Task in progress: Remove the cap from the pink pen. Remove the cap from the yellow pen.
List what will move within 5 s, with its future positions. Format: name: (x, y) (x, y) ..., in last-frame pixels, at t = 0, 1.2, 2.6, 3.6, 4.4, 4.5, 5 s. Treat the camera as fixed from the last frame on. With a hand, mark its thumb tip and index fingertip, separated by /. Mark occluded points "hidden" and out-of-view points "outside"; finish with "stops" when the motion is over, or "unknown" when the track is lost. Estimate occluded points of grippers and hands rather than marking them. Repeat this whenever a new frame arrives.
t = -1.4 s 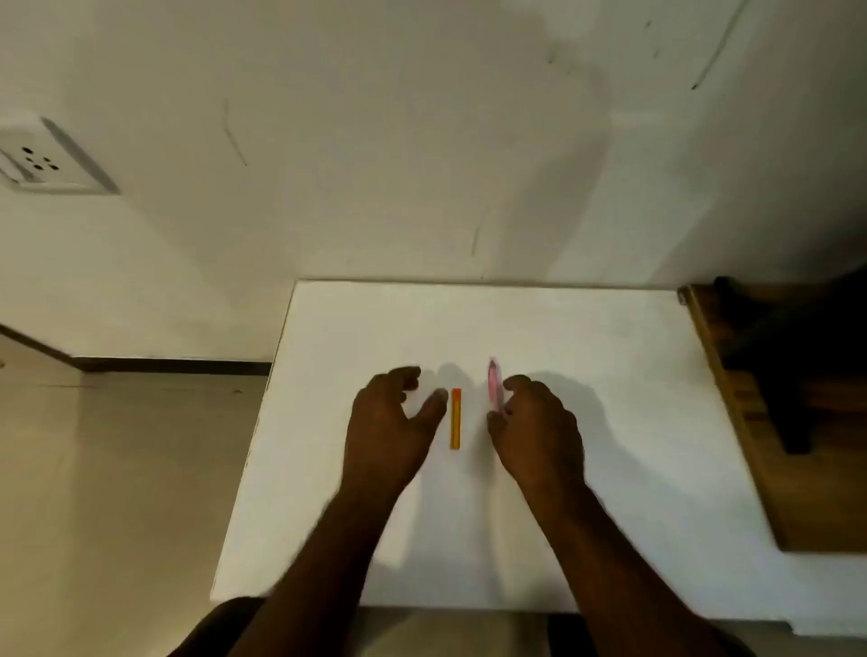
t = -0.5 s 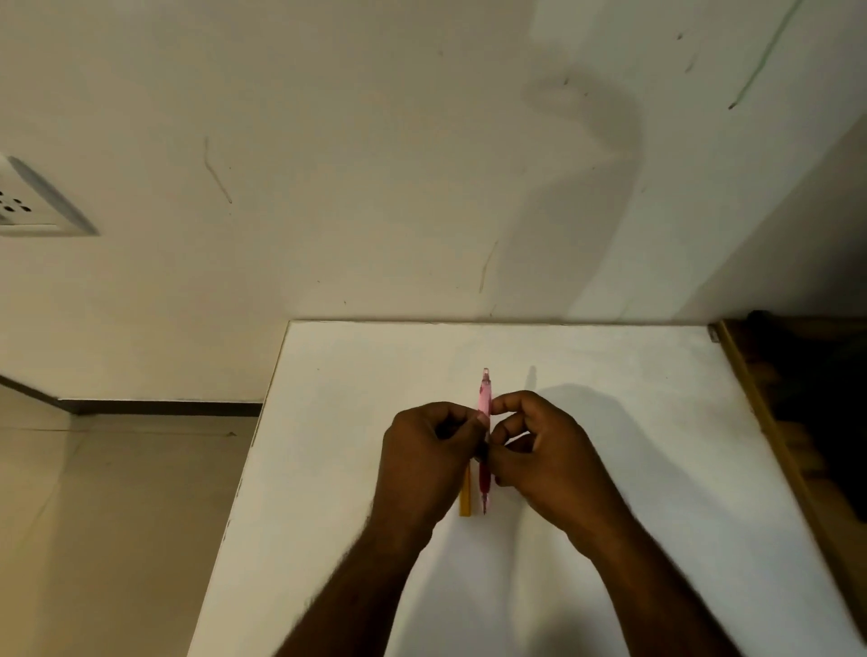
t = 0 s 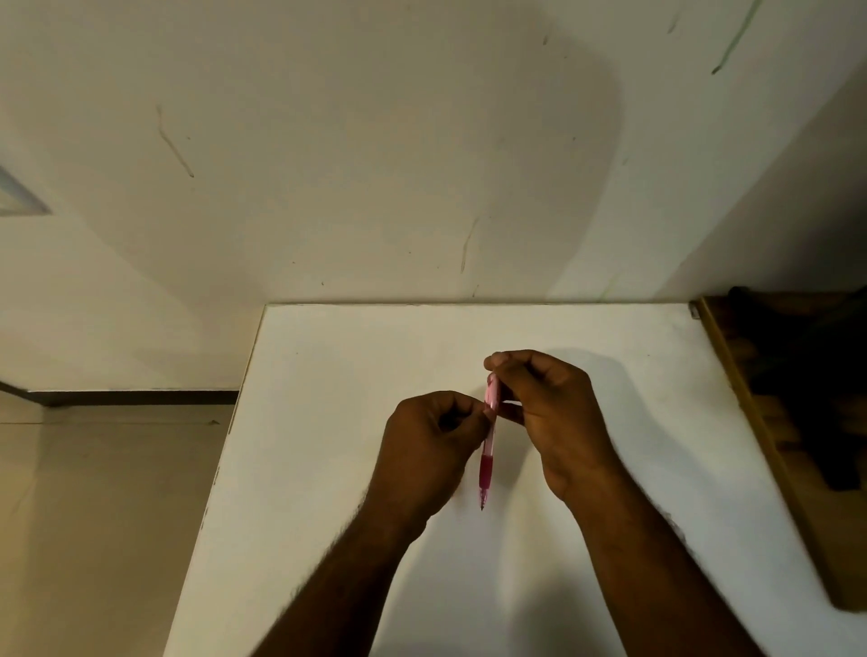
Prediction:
pink mechanical pencil: (489, 436) (480, 441) (486, 457) (486, 469) stops
yellow lead refill tube: (447, 479) (447, 479) hidden (441, 445) (455, 434) (454, 434) (426, 416)
small orange tube cap: hidden hidden hidden (449, 435) (466, 422) (473, 409) (446, 445)
small translucent pink pencil cap: (493, 367) (510, 416) stops
tiny grey pencil eraser plug: hidden (488, 373) hidden hidden hidden hidden (534, 406)
left hand: (482, 408)/(493, 426) (476, 411)/(484, 424) (481, 424)/(486, 433) (454, 436)/(430, 441) (468, 432)/(451, 437) (465, 432)/(449, 438) (437, 412)/(418, 421)
right hand: (497, 358)/(487, 361) (504, 358)/(494, 366) (543, 383)/(547, 402) (473, 407)/(488, 408) (469, 406)/(475, 403) (475, 399)/(483, 396) (450, 427)/(449, 411)

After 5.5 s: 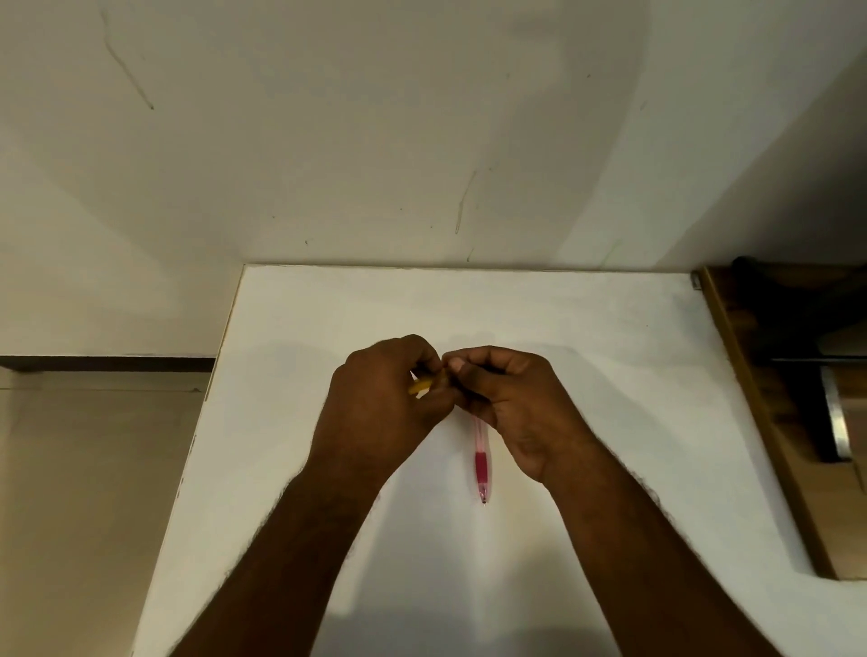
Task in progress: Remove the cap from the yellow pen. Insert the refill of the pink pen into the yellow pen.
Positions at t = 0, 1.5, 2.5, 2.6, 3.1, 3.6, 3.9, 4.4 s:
pink mechanical pencil: (481, 439) (481, 439) (481, 439) (481, 439) (481, 439) (481, 439) (478, 433) (449, 371)
yellow lead refill tube: (419, 387) (424, 364) (426, 356) (420, 361) (411, 391) (398, 391) (390, 391) hidden
thin black pencil lead: hidden (460, 347) (464, 338) (472, 334) (490, 330) (502, 322) (505, 323) (520, 316)
left hand: (450, 384)/(438, 376) (445, 361)/(444, 350) (437, 352)/(438, 346) (433, 354)/(433, 350) (425, 384)/(422, 374) (516, 406)/(459, 421) (494, 413)/(459, 429) (456, 370)/(445, 374)
right hand: (456, 366)/(446, 357) (480, 340)/(478, 327) (485, 328)/(497, 311) (500, 319)/(513, 306) (523, 316)/(535, 306) (535, 311)/(548, 300) (539, 312)/(552, 300) (552, 304)/(571, 291)

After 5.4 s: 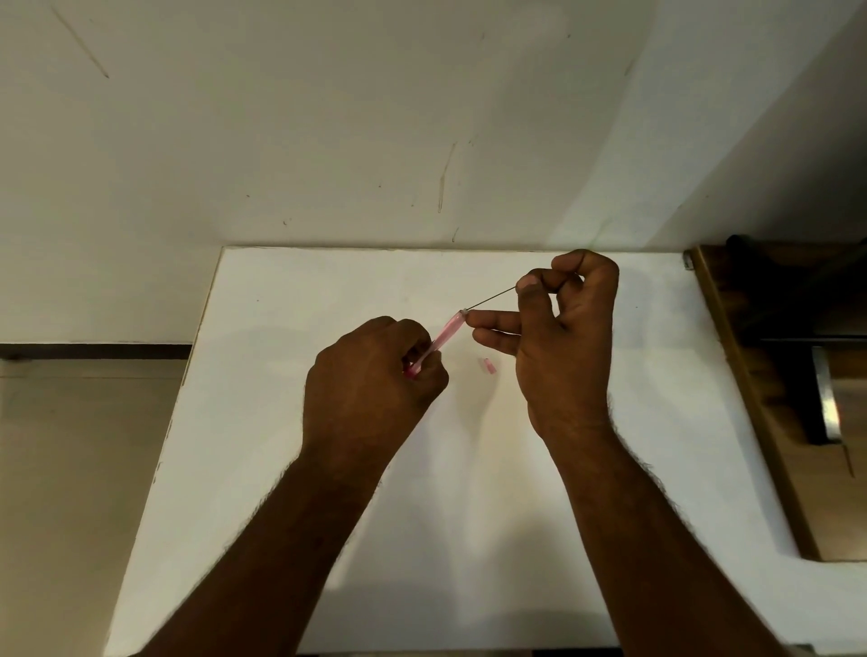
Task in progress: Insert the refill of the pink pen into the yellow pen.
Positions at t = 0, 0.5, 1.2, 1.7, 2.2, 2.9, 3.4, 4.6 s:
small translucent pink pencil cap: (489, 366) (489, 366) (489, 366) (489, 366) (489, 366) (489, 366) (487, 357) (470, 323)
thin black pencil lead: (492, 298) (477, 307) hidden hidden hidden hidden hidden hidden
right hand: (533, 279)/(552, 271) (495, 295)/(506, 281) (508, 353)/(506, 347) (497, 323)/(490, 311) (489, 319)/(476, 307) (486, 332)/(468, 323) (487, 359)/(477, 348) (481, 325)/(474, 312)

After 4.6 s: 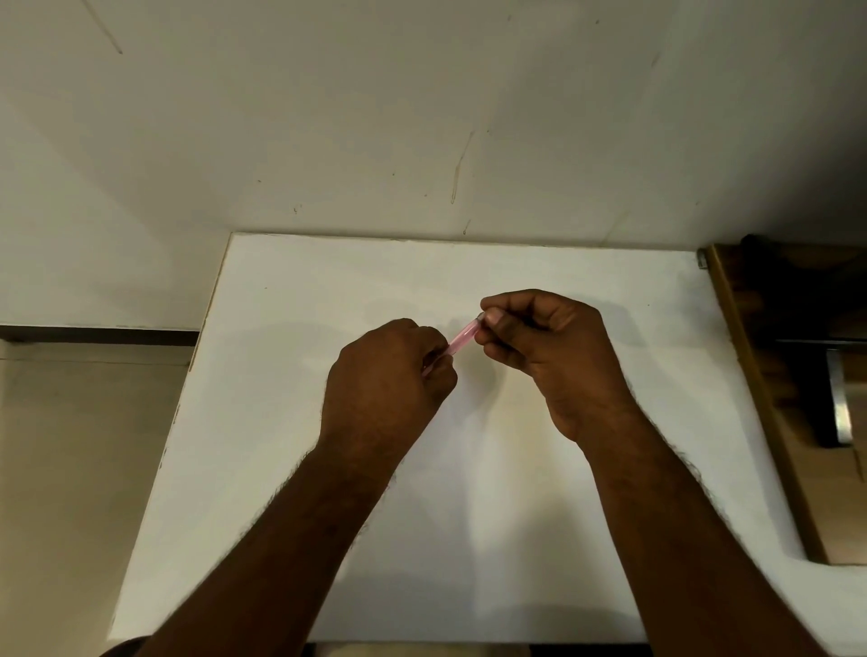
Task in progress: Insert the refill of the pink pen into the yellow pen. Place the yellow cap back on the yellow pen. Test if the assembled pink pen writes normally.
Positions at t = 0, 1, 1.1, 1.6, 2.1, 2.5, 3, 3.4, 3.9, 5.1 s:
pink mechanical pencil: (439, 359) (479, 381) (482, 390) (487, 397) (487, 397) (487, 397) (487, 397) (487, 397) (480, 343) (519, 320)
yellow lead refill tube: hidden (408, 366) (408, 366) (405, 366) (405, 357) (434, 338) (429, 346) (414, 381) stops
small orange tube cap: hidden (426, 388) (426, 388) (439, 363) (454, 335) (466, 311) (456, 324) (411, 347) stops
small translucent pink pencil cap: (484, 316) (486, 318) (479, 327) (484, 333) (484, 333) (484, 333) (484, 333) (484, 333) (493, 274) hidden
left hand: (445, 354)/(440, 361) (401, 321)/(404, 327) (398, 339)/(399, 334) (397, 346)/(393, 334) (411, 355)/(404, 351) (445, 336)/(437, 332) (439, 347)/(432, 345) (425, 362)/(400, 376) (435, 355)/(398, 370) (432, 339)/(416, 327)
right hand: (494, 318)/(487, 304) (480, 340)/(493, 332) (474, 349)/(487, 343) (413, 374)/(431, 365) (442, 346)/(455, 349) (475, 312)/(476, 302) (468, 325)/(462, 317) (475, 341)/(487, 321) (490, 308)/(478, 295) (555, 261)/(520, 304)

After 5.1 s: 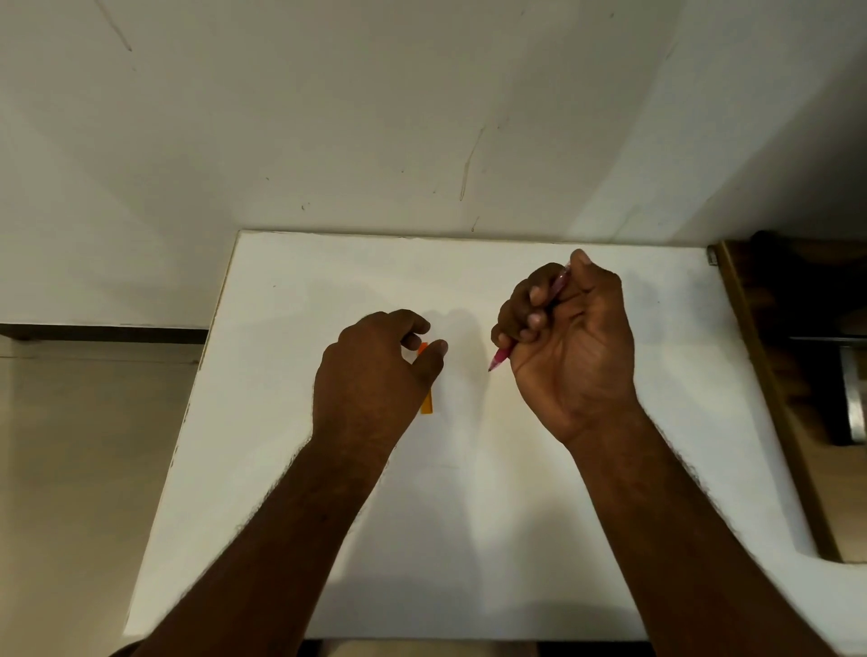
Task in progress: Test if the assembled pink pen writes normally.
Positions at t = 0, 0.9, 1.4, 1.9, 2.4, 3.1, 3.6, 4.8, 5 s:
pink mechanical pencil: (532, 317) (548, 316) (562, 316) (558, 317) (560, 315) (558, 315) (558, 318) stops
small translucent pink pencil cap: hidden (606, 264) (628, 274) (622, 274) (627, 272) (623, 273) (622, 276) (619, 279) (623, 284)
right hand: (566, 257)/(532, 301) (601, 262)/(560, 294) (619, 267)/(586, 297) (616, 265)/(583, 299) (620, 264)/(582, 300) (620, 262)/(581, 302) (619, 265)/(582, 299) (612, 277)/(580, 300) (616, 279)/(586, 305)

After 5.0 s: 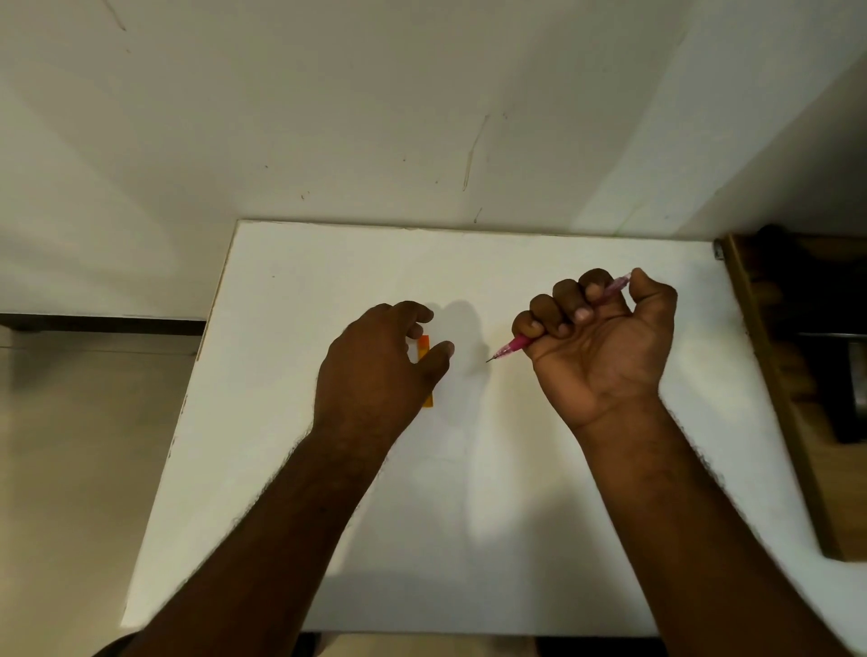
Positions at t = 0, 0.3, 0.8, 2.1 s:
pink mechanical pencil: (561, 318) (563, 315) (565, 316) (493, 374)
small translucent pink pencil cap: (629, 278) (633, 281) (635, 283) (490, 311)
left hand: (448, 340)/(427, 309) (474, 339)/(450, 303) (487, 343)/(459, 305) (431, 365)/(427, 336)
right hand: (621, 272)/(590, 298) (625, 274)/(602, 297) (626, 276)/(605, 299) (479, 340)/(497, 332)

